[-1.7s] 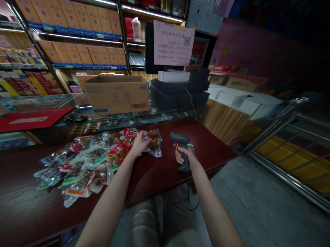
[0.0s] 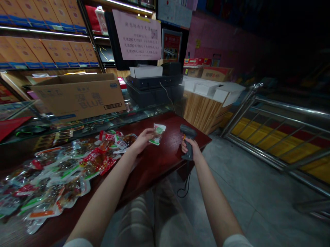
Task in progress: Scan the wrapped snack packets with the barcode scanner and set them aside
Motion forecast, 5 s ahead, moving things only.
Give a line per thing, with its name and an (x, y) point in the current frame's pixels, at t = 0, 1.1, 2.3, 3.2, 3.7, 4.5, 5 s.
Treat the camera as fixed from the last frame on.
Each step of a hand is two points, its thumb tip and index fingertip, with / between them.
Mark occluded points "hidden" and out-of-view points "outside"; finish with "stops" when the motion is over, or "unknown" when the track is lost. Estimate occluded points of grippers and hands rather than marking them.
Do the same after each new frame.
black barcode scanner: (188, 138) (156, 145) (156, 145) (155, 147) (155, 147) (157, 139) (149, 140)
green-edged snack packet: (158, 134) (123, 134) (128, 135) (116, 138) (116, 139) (118, 145) (111, 146)
left hand: (155, 136)/(154, 131) (126, 128)/(132, 126) (116, 128)/(134, 129) (125, 134)/(125, 137) (125, 134)/(124, 136) (124, 135)/(124, 133) (150, 138)/(151, 139)
right hand: (185, 138)/(184, 139) (151, 146)/(150, 146) (151, 147)/(150, 147) (151, 149)/(149, 149) (151, 149)/(150, 150) (161, 139)/(156, 142) (153, 142)/(152, 136)

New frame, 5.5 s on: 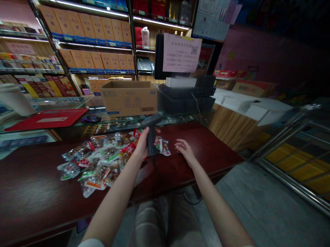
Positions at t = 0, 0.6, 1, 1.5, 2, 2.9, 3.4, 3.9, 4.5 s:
black barcode scanner: (151, 131) (139, 140) (146, 142) (158, 137) (158, 140) (154, 138) (146, 137) (147, 138) (152, 138)
green-edged snack packet: (159, 143) (169, 126) (184, 128) (185, 128) (181, 131) (184, 132) (193, 136) (193, 136) hidden
clear brown snack packet: (164, 147) (164, 147) (164, 147) (164, 147) (164, 147) (164, 147) (164, 147) (181, 135) (190, 135)
left hand: (150, 125)/(159, 131) (138, 133)/(145, 142) (146, 137)/(152, 146) (163, 132)/(164, 137) (160, 135)/(163, 141) (157, 132)/(161, 139) (148, 128)/(152, 133) (150, 129)/(153, 133) (155, 132)/(158, 139)
right hand: (175, 146)/(176, 140) (169, 131)/(172, 128) (184, 129)/(185, 126) (188, 126)/(181, 125) (182, 132)/(181, 128) (184, 133)/(189, 127) (169, 140)/(170, 131) (179, 130)/(185, 126) (198, 126)/(189, 125)

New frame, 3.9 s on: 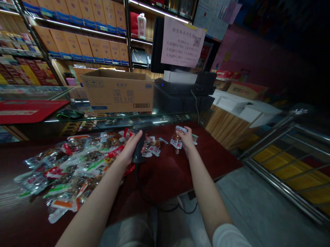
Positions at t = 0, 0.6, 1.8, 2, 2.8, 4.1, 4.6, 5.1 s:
black barcode scanner: (139, 141) (146, 141) (154, 145) (154, 145) (143, 144) (142, 144) (143, 144) (148, 140)
clear brown snack packet: (178, 137) (189, 138) (182, 132) (181, 134) (190, 136) stops
clear brown snack packet: (156, 145) (156, 145) (156, 145) (156, 145) (156, 145) (162, 144) (167, 134) (171, 130)
left hand: (144, 130)/(147, 135) (150, 135)/(154, 142) (159, 141)/(161, 146) (160, 140)/(161, 147) (147, 132)/(152, 138) (146, 130)/(149, 135) (146, 131)/(150, 138) (151, 135)/(156, 139)
right hand: (177, 132)/(184, 127) (197, 127)/(188, 126) (190, 123)/(183, 119) (189, 123)/(181, 119) (190, 132)/(205, 128) (160, 152)/(159, 138) (170, 134)/(171, 128) (170, 133)/(176, 122)

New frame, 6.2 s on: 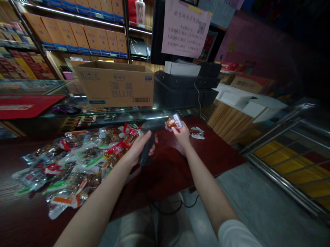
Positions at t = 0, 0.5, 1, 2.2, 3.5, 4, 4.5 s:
black barcode scanner: (148, 139) (136, 135) (130, 133) (149, 140) (129, 133) (130, 134) (132, 136)
clear brown snack packet: (173, 123) (199, 129) stops
green-edged snack packet: hidden (148, 138) (148, 138) (172, 125) (180, 133) stops
green-edged snack packet: hidden hidden hidden hidden (139, 139) (144, 139) (160, 137)
left hand: (153, 131)/(156, 137) (141, 124)/(146, 129) (134, 121)/(139, 128) (155, 134)/(156, 140) (131, 119)/(136, 127) unknown
right hand: (173, 128)/(173, 124) (193, 131)/(201, 123) (178, 130)/(178, 125) (176, 130)/(179, 125) (165, 135)/(164, 130) (148, 145)/(151, 135) (165, 140)/(167, 137)

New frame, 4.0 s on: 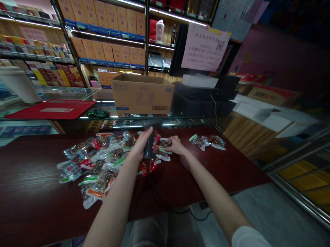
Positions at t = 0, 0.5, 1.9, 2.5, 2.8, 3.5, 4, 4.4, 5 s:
black barcode scanner: (154, 140) (155, 141) (173, 146) (165, 144) (156, 141) (156, 141) (160, 144) (169, 144) (165, 143)
green-edged snack packet: (164, 145) (179, 144) (195, 136) (200, 138) (201, 139) (207, 140) stops
orange-edged snack packet: (163, 156) (163, 156) (163, 156) (163, 156) (163, 156) (176, 148) (185, 140) (187, 138) (190, 140)
right hand: (163, 151)/(166, 141) (181, 148)/(183, 145) (188, 145)/(186, 134) (199, 143)/(203, 136) (193, 144)/(192, 139) (175, 155)/(178, 140) (185, 140)/(188, 136) (185, 140)/(187, 135) (189, 140)/(192, 134)

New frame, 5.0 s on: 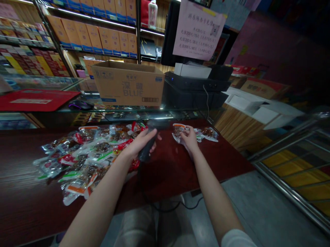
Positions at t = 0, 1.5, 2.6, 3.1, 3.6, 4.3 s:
black barcode scanner: (151, 135) (134, 133) (156, 142) (160, 145) (156, 142) (143, 134)
orange-edged snack packet: (180, 132) (186, 136) stops
red snack packet: (138, 129) (168, 128) (182, 128) (181, 128) (187, 127) (210, 130)
left hand: (158, 129)/(159, 138) (141, 132)/(140, 132) (163, 141)/(163, 145) (165, 145)/(164, 150) (161, 139)/(162, 144) (148, 129)/(152, 134)
right hand: (179, 132)/(183, 126) (172, 134)/(172, 128) (184, 128)/(185, 126) (183, 127)/(183, 126) (191, 127)/(192, 125) (205, 127)/(204, 124)

